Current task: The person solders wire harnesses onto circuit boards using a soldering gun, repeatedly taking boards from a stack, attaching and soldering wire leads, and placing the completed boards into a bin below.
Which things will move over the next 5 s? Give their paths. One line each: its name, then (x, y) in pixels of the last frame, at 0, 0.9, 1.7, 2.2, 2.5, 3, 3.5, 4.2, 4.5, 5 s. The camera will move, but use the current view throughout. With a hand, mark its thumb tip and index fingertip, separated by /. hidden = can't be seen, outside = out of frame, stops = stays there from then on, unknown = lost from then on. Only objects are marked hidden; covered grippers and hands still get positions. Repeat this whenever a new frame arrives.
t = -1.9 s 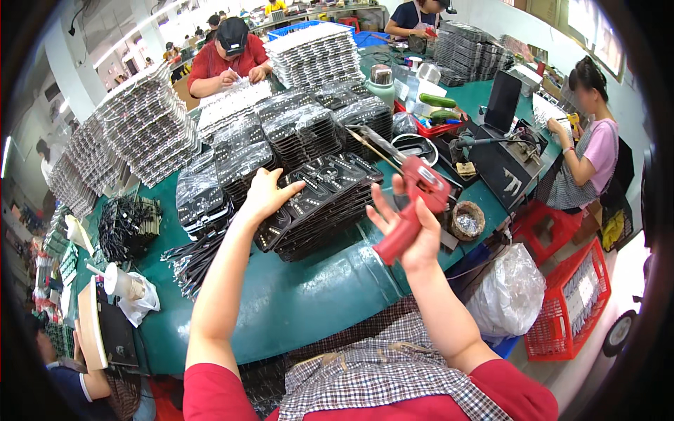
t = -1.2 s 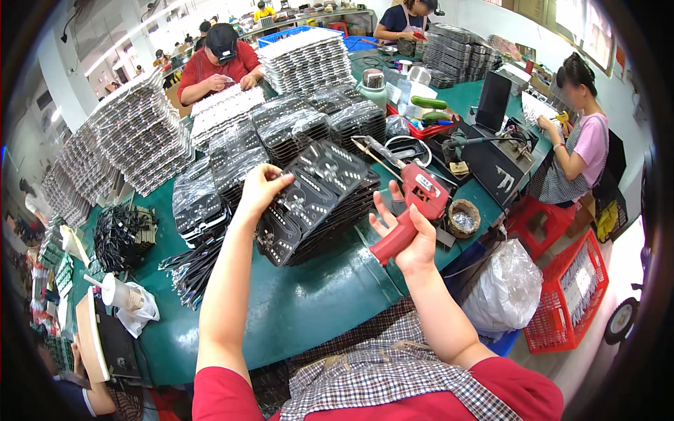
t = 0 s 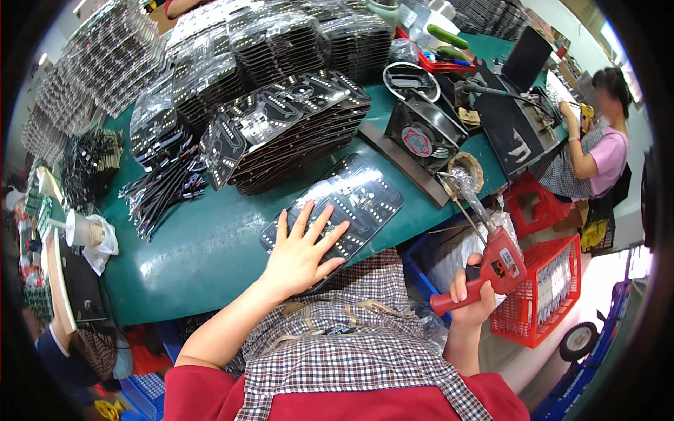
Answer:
red soldering gun: (500, 260) (489, 253) (488, 252) (464, 268) (424, 311) (394, 316) (418, 286) (436, 318) (421, 325) (407, 319)
black LED circuit board panel: (337, 214) (337, 221) (337, 221) (337, 221) (337, 221) (337, 221) (335, 223) (329, 224) stops
black wire harness with colored leads: hidden hidden hidden (151, 187) (234, 297) (242, 303) (240, 290) (279, 291) (259, 302) (260, 304)
left hand: (341, 261)/(345, 224) (247, 146)/(254, 116) (226, 161)/(217, 142) (162, 171)/(160, 162) (272, 283)/(282, 269) (287, 284)/(293, 265) (308, 283)/(299, 237) (308, 290)/(304, 279) (308, 290)/(308, 273) (308, 285)/(309, 273)
right hand: (491, 284)/(480, 251) (479, 276)/(471, 245) (479, 275)/(472, 244) (454, 296)/(441, 263) (406, 341)/(408, 296) (371, 341)/(377, 303) (395, 310)/(403, 280) (411, 345)/(418, 302) (398, 350)/(403, 313) (385, 344)/(388, 310)

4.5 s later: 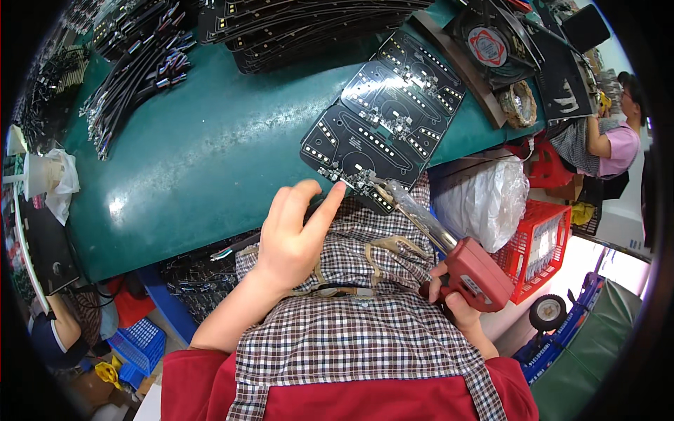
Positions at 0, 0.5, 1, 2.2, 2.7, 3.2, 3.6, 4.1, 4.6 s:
red soldering gun: (473, 268) (457, 259) (456, 256) (460, 263) (454, 265) (448, 268) (454, 269) (446, 267) (486, 244)
black wire harness with colored leads: (263, 234) (265, 238) (266, 239) (274, 256) (275, 255) (276, 255) (276, 251) (285, 243) (309, 242)
left hand: (332, 213)/(338, 189) (330, 207)/(337, 189) (330, 208)/(338, 189) (328, 219)/(341, 190) (330, 218)/(344, 191) (334, 217)/(345, 189) (335, 215)/(344, 194) (338, 217)/(345, 190) (162, 92)/(157, 74)
right hand: (448, 300)/(447, 250) (434, 290)/(429, 245) (426, 291)/(430, 244) (429, 292)/(436, 240) (418, 293)/(432, 249) (413, 294)/(428, 251) (424, 297)/(432, 249) (416, 297)/(426, 260) (466, 270)/(457, 238)

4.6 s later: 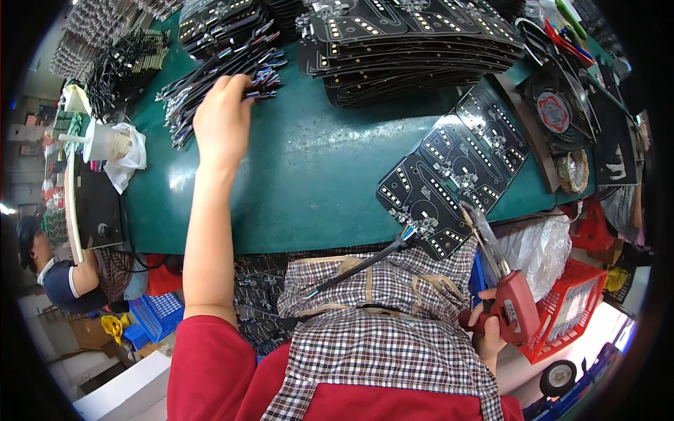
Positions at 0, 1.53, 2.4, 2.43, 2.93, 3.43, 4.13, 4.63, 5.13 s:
red soldering gun: (515, 301) (511, 285) (505, 294) (505, 292) (500, 296) (507, 293) (517, 291) (504, 289) (529, 284)
black wire harness with colored leads: (216, 100) (356, 234) (365, 240) (365, 240) (368, 241) stops
left hand: (251, 99)/(248, 81) (417, 213)/(441, 188) (429, 211)/(441, 189) (429, 210)/(440, 188) (433, 209)/(441, 190) (434, 210)/(444, 191) stops
right hand: (491, 321)/(492, 290) (477, 309)/(490, 268) (469, 309)/(481, 279) (469, 308)/(482, 278) (469, 310)/(478, 286) (472, 313)/(477, 289) (485, 308)/(490, 273) (472, 305)/(491, 268) (505, 305)/(511, 262)

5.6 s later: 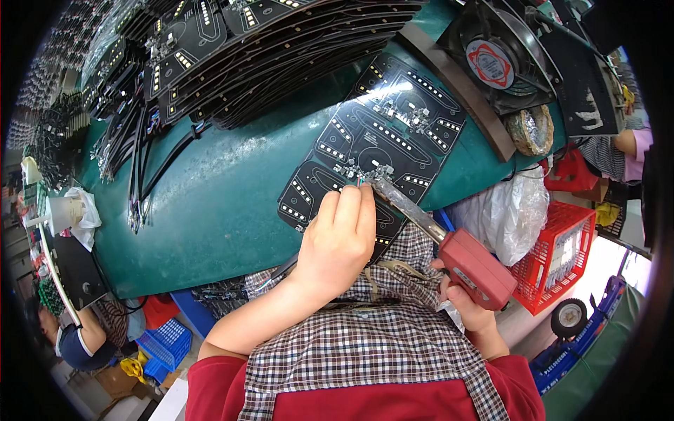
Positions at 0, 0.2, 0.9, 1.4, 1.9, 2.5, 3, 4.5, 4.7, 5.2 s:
red soldering gun: (470, 264) (501, 261) (581, 261) (565, 264) (536, 258) (521, 216) (512, 208) (503, 216) (497, 225) (508, 206)
black wire harness with colored leads: (299, 256) (302, 254) (329, 244) (329, 244) hidden hidden hidden hidden hidden hidden
black wire harness with colored leads: (162, 168) (162, 168) (174, 163) (192, 183) (304, 196) (313, 187) (312, 185) (321, 197) stops
left hand: (358, 215)/(363, 185) (362, 213)/(367, 184) (206, 136)/(194, 127) (217, 142)/(223, 135) (366, 170)/(385, 127) (378, 163)/(397, 121) (377, 165)/(397, 127) (382, 165)/(398, 128) stops
right hand: (439, 293)/(449, 249) (464, 294)/(466, 245) (552, 262)/(565, 242) (540, 272)/(551, 245) (509, 280)/(506, 238) (501, 248)/(496, 200) (491, 237)/(489, 191) (477, 244)/(480, 196) (463, 253)/(474, 208) (484, 238)/(482, 197)

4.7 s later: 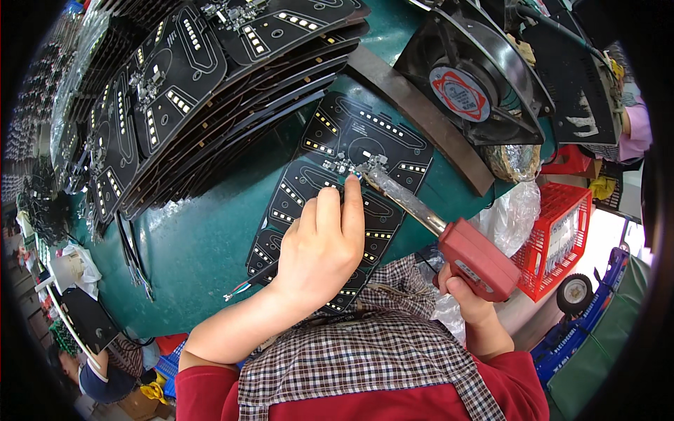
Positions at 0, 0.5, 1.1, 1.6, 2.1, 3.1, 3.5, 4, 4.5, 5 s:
red soldering gun: (473, 255) (481, 244) (477, 244) (482, 251) (473, 249) (476, 257) (473, 255) (482, 258) (470, 259) (473, 260)
right hand: (436, 286)/(448, 237) (451, 281)/(453, 233) (445, 282)/(452, 225) (452, 285)/(457, 226) (442, 286)/(444, 235) (443, 288)/(453, 229) (440, 288)/(446, 236) (454, 290)/(455, 238) (439, 286)/(439, 256) (448, 292)/(445, 245)

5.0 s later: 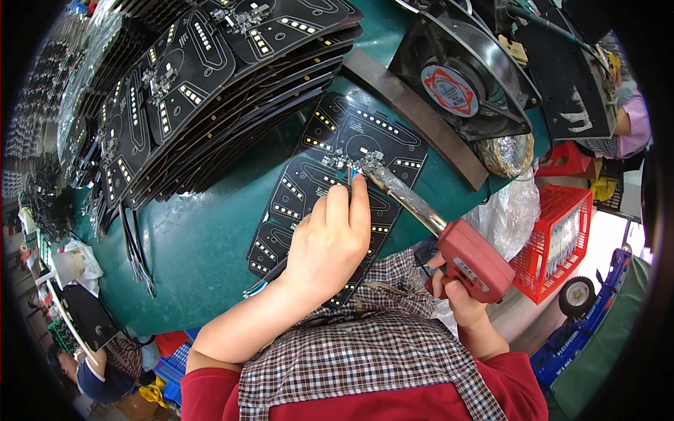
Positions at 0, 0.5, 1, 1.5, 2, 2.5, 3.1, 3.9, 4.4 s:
red soldering gun: (471, 255) (478, 261) (468, 257) (479, 262) (503, 285) (536, 277) (481, 343) (524, 324) (519, 336)
black LED circuit board panel: (341, 196) (341, 196) (341, 196) (341, 196) (338, 191) (237, 371) (234, 333) (253, 308) hidden
black wire harness with colored leads: hidden hidden hidden hidden (293, 285) (191, 352) hidden hidden hidden
black wire harness with colored leads: (290, 259) (289, 258) (290, 257) (290, 258) (298, 247) hidden hidden hidden hidden
left hand: (344, 215)/(352, 176) (343, 213)/(352, 176) (346, 211)/(353, 178) (346, 212)/(353, 177) (395, 265)/(373, 198) (181, 372)/(182, 359) (237, 351)/(230, 342) (279, 305)/(288, 307) (255, 309)/(261, 310)
right hand: (446, 287)/(442, 241) (447, 293)/(447, 249) (435, 286)/(440, 246) (444, 290)/(454, 237) (475, 309)/(486, 264) (517, 285)/(526, 258) (452, 352)/(472, 306) (495, 325)/(495, 279) (503, 346)/(501, 301)

